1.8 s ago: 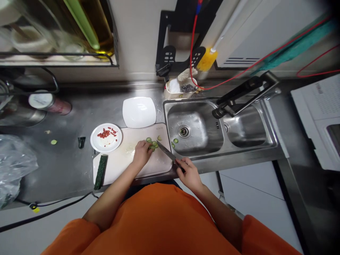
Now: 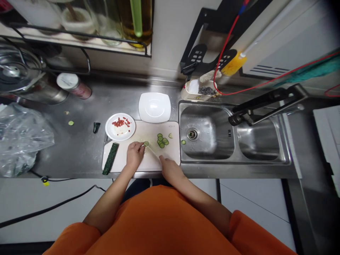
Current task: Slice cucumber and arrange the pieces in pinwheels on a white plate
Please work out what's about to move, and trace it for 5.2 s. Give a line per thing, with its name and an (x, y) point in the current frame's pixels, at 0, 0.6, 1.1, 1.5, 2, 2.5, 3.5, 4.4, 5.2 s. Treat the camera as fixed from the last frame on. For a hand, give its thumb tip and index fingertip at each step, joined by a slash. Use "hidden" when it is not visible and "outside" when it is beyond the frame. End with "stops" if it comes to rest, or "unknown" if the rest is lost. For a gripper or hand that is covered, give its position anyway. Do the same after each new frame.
kitchen knife: (155, 154) (155, 154) (157, 157) (161, 159) (162, 158) (163, 158) (165, 156) (164, 156) (160, 155)
round cucumber slice: (146, 144) (146, 144) (146, 144) (146, 144) (142, 141) (138, 139) stops
round cucumber slice: hidden hidden hidden hidden hidden (159, 140) (149, 144) stops
left hand: (144, 145)/(144, 143) (144, 145)/(144, 143) (144, 145)/(145, 142) (143, 143)/(144, 144) (146, 139)/(149, 135) (159, 139)/(161, 138) (146, 145)/(149, 142) (147, 146)/(149, 140) (149, 147)/(149, 139)
right hand: (167, 165)/(160, 161) (167, 165)/(160, 160) (170, 170)/(164, 165) (175, 174)/(169, 170) (176, 172)/(169, 169) (176, 172)/(169, 168) (178, 169)/(172, 165) (176, 168)/(171, 165) (172, 168)/(166, 163)

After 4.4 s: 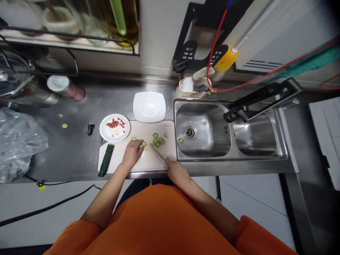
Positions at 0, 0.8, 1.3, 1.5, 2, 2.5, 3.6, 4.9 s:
round cucumber slice: (144, 144) (146, 144) (147, 144) (147, 144) (147, 145) (147, 145) (133, 139) (133, 139)
round cucumber slice: (155, 135) (155, 135) (155, 135) (155, 135) (155, 135) (155, 135) (156, 135) (146, 145)
left hand: (142, 146)/(144, 140) (145, 147)/(145, 139) (145, 147)/(143, 139) (145, 147)/(143, 139) (145, 147)/(144, 139) (145, 146)/(144, 138) (155, 135)/(157, 133) (145, 147)/(144, 145)

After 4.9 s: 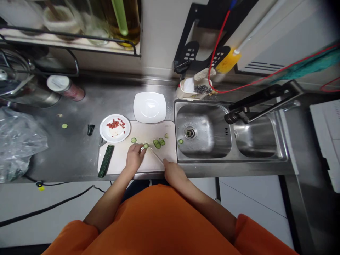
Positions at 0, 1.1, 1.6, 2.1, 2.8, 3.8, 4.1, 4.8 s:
round cucumber slice: (146, 146) (146, 145) (136, 142) (135, 141) stops
round cucumber slice: hidden hidden hidden hidden (157, 144) (146, 143) stops
left hand: (145, 148)/(144, 145) (145, 147)/(145, 144) (136, 143)/(135, 142) (150, 142)/(152, 140) (157, 145)/(159, 143) (144, 143)/(144, 143) (143, 145)/(144, 141) (143, 146)/(144, 143)
right hand: (170, 169)/(164, 165) (167, 170)/(161, 165) (171, 173)/(165, 170) (171, 174)/(165, 169) (170, 173)/(164, 169) (172, 173)/(166, 168) (169, 171)/(163, 162) (162, 167)/(157, 158)

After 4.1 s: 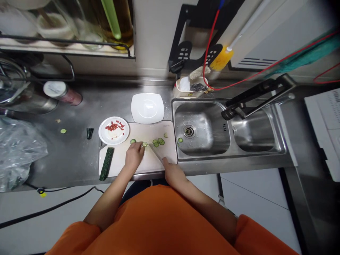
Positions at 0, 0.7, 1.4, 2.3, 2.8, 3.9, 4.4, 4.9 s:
round cucumber slice: (144, 145) (145, 145) (145, 144) (133, 142) stops
round cucumber slice: hidden hidden (156, 144) (156, 144) (156, 144) (145, 145) stops
left hand: (142, 146)/(144, 142) (143, 147)/(144, 143) (142, 147)/(143, 143) (130, 143)/(130, 141) (154, 144)/(155, 143) (144, 148)/(144, 144) stops
right hand: (170, 170)/(163, 161) (162, 166)/(158, 158) (163, 167)/(157, 162) (169, 172)/(162, 164) (169, 171)/(163, 166) (169, 168)/(163, 161) (164, 166)/(159, 160) (163, 167)/(158, 161)

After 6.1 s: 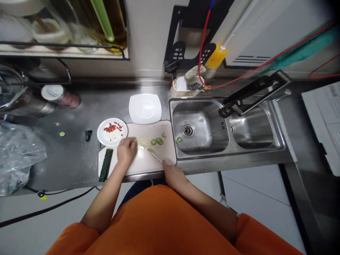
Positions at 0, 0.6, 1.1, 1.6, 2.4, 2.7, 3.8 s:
kitchen knife: (157, 158) (158, 157) (157, 156) (154, 152) (153, 151) (152, 151) (157, 154)
round cucumber slice: (154, 142) (154, 142) (145, 143) (145, 142) (145, 142) (145, 143) hidden
left hand: (136, 142)/(136, 139) (152, 143)/(153, 143) (143, 143)/(144, 142) (144, 145)/(144, 142) (144, 145)/(144, 141) (144, 145)/(144, 142) (142, 140)/(142, 137)
right hand: (171, 174)/(164, 166) (170, 172)/(164, 167) (171, 172)/(163, 163) (165, 166)/(160, 157) (163, 163)/(158, 158) (163, 164)/(158, 158) (168, 169)/(163, 161)

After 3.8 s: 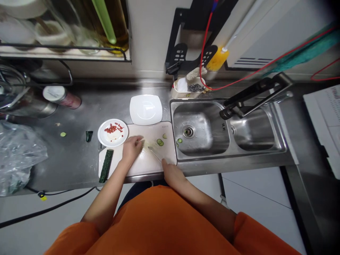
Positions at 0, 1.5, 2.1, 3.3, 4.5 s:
round cucumber slice: (159, 142) (156, 141) (145, 143) (146, 144) (132, 143)
left hand: (142, 141)/(142, 138) (154, 141)/(155, 142) (144, 145)/(145, 144) (144, 146)/(145, 143) (129, 144)/(130, 142)
right hand: (168, 171)/(163, 162) (169, 170)/(164, 162) (172, 169)/(165, 160) (163, 165)/(158, 158) (170, 172)/(164, 163)

